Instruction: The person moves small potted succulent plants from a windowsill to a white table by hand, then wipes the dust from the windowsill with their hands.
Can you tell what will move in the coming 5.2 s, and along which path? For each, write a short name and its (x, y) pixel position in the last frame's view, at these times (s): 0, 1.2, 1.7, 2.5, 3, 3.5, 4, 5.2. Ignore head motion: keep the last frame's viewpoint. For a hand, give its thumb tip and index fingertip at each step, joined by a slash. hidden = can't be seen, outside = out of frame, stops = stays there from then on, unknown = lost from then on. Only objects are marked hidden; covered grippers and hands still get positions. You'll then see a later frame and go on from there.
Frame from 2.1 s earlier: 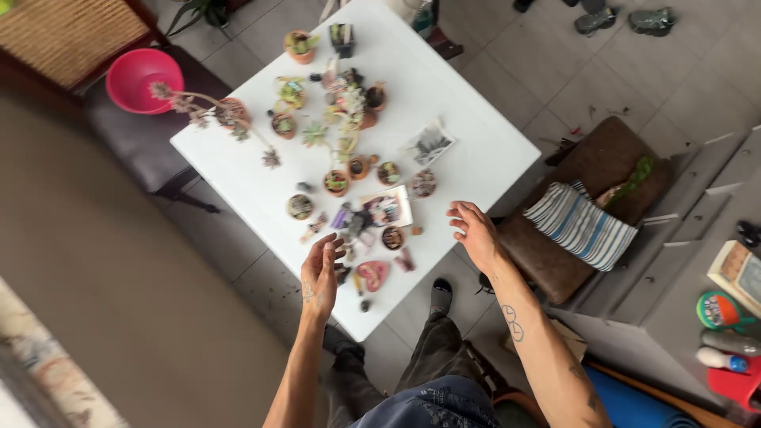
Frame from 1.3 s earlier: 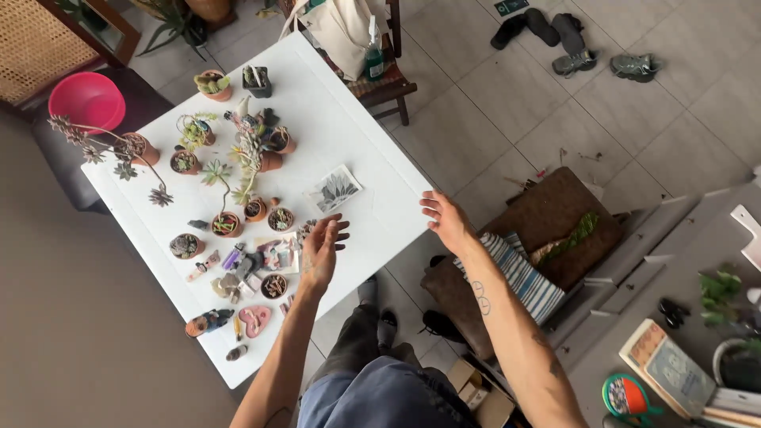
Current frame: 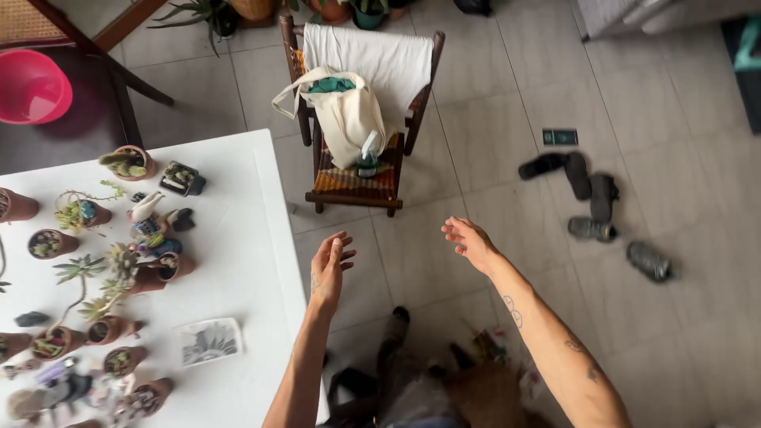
wooden folding chair with woven seat: (360, 125) (356, 84) (366, 91) (454, 47) (516, 13) outside (569, 14) hidden
left hand: (337, 239)/(345, 234) (399, 73)/(399, 77) (437, 48)/(434, 57) (528, 6)/(521, 19) outside outside outside (404, 232)/(391, 244)
right hand: (450, 216)/(445, 222) (414, 67)/(416, 54) (416, 71)/(414, 61) (516, 42)/(521, 38) (582, 6)/(586, 6) outside (660, 5)/(667, 7) (351, 162)/(341, 156)

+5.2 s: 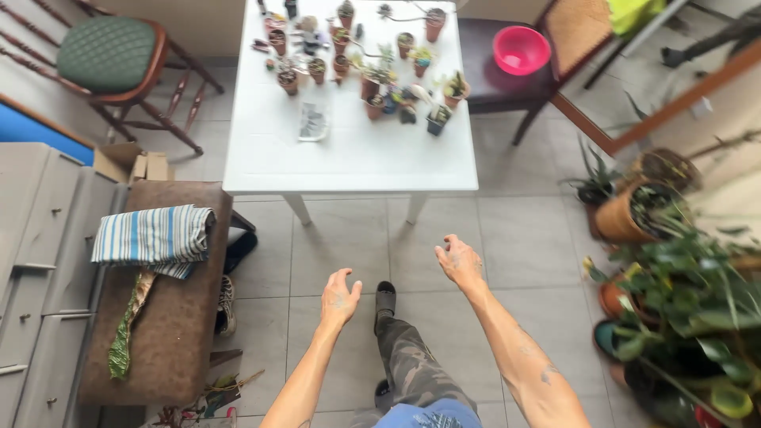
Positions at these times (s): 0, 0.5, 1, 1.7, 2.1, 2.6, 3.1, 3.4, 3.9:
white square table: (351, 89) (351, 89) (363, 108) (360, 127) (361, 145) (363, 169) (363, 190) (365, 190) (349, 189)
left hand: (357, 283)/(349, 271) (307, 206)/(314, 175) (316, 182)/(326, 167) (313, 197)/(319, 186) (313, 234)/(319, 224) (313, 277)/(318, 268) (310, 307)/(314, 298) (309, 316)/(312, 299) (377, 354)/(374, 343)
right hand: (435, 247)/(443, 242) (392, 196)/(386, 163) (399, 190)/(383, 168) (402, 211)/(385, 186) (405, 245)/(385, 220) (409, 290)/(389, 264) (407, 320)/(386, 293) (404, 324)/(386, 292) (439, 351)/(438, 336)

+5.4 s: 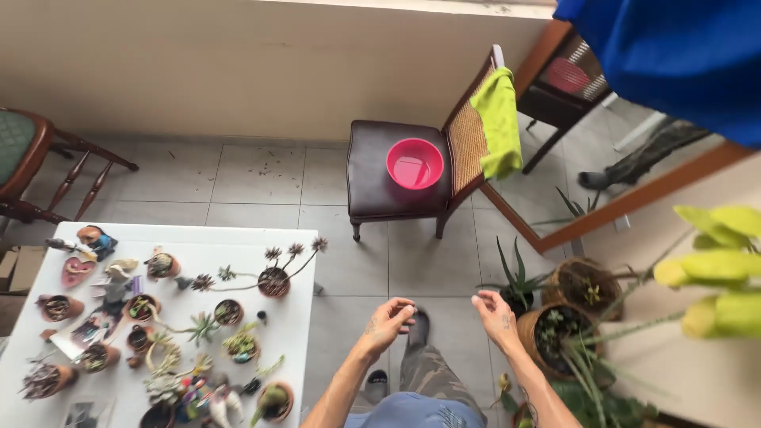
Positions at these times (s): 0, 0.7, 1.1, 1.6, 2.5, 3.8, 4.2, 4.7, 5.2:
cane-back chair with dark leather seat: (422, 166) (432, 124) (435, 116) (436, 143) (432, 175) (437, 205) (427, 247) (412, 303) (402, 331)
left hand: (409, 304)/(412, 302) (436, 171)/(434, 174) (499, 170)/(486, 150) (491, 203)/(478, 178) (447, 220)/(441, 227) (468, 260)/(462, 274) (467, 311)/(460, 320) (461, 376)/(460, 383) (458, 420)/(454, 420)
right hand: (474, 292)/(479, 289) (501, 151)/(516, 143) (503, 157)/(517, 147) (480, 176)/(496, 174) (491, 119)/(500, 108) (489, 154)/(496, 149) (484, 187)/(486, 182) (463, 243)/(466, 235) (459, 272)/(458, 268)

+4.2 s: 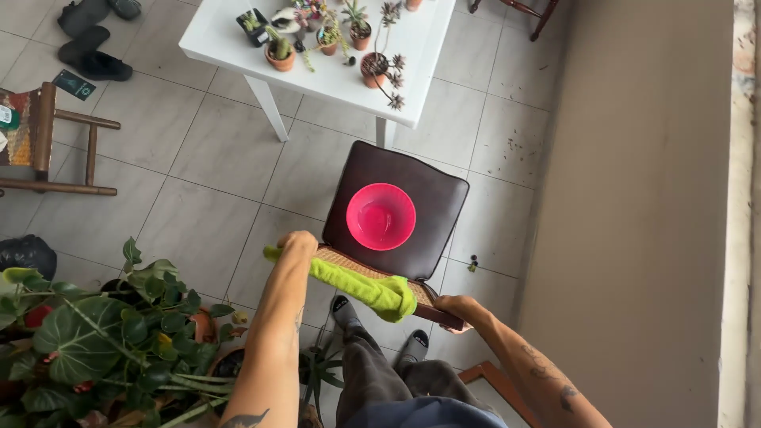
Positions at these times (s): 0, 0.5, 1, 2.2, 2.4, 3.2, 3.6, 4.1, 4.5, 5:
cane-back chair with dark leather seat: (383, 235) (336, 208) (312, 186) (362, 198) stops
small multicolored figurine: (472, 263) (472, 263) (472, 263) (472, 263) (472, 263) (482, 228) (469, 170) (430, 92) stops
left hand: (307, 258)/(302, 253) (253, 230)/(249, 231) (217, 194)/(219, 196) (476, 234)/(476, 234) (476, 203)/(475, 203) (492, 214)/(492, 214) (471, 170)/(467, 168) (441, 174)/(438, 176) (438, 198)/(439, 201) (389, 223)/(387, 223)
right hand: (432, 310)/(439, 319) (373, 263)/(381, 275) (343, 246)/(349, 252) (490, 252)/(492, 253) (485, 212)/(488, 209) (491, 215)/(491, 213) (477, 154)/(478, 161) (443, 111)/(445, 109) (439, 181)/(440, 183) (396, 222)/(393, 222)

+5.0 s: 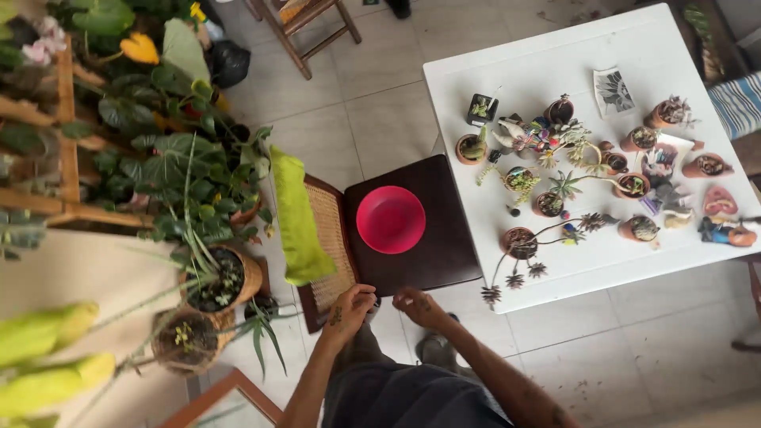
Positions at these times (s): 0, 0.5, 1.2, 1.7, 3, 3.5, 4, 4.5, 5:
left hand: (375, 297)/(378, 292) (394, 281)/(399, 280) outside outside outside outside outside outside outside
right hand: (396, 297)/(395, 291) (390, 289)/(387, 294) outside outside outside outside outside outside outside

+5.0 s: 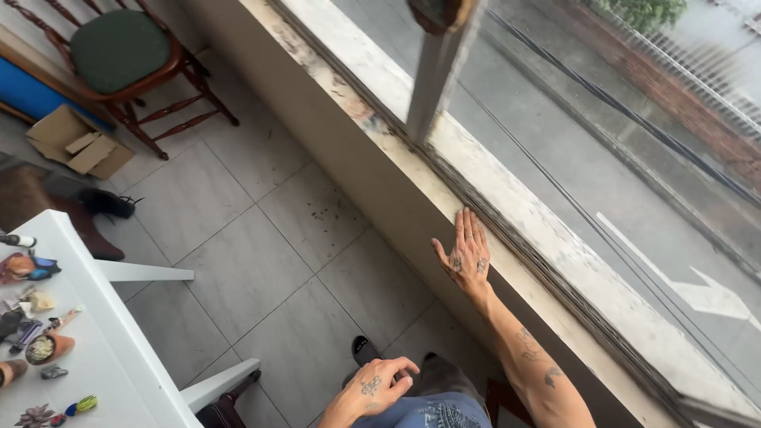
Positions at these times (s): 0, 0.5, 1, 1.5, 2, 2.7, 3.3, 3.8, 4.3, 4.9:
left hand: (408, 379)/(415, 375) (368, 306)/(378, 301) (345, 263)/(355, 262) (318, 240)/(331, 238) (313, 230)/(324, 230) (246, 185)/(261, 188) (174, 147)/(190, 151) (171, 64)/(186, 70) outside (264, 4)/outside
right hand: (433, 238)/(460, 208) (366, 162)/(386, 128) (323, 139)/(332, 106) (321, 110)/(342, 81) (289, 90)/(292, 58) (276, 71)/(290, 46) (258, 32)/(278, 13) (260, 48)/(256, 44) (228, 22)/(248, 25) (227, 158)/(234, 176)

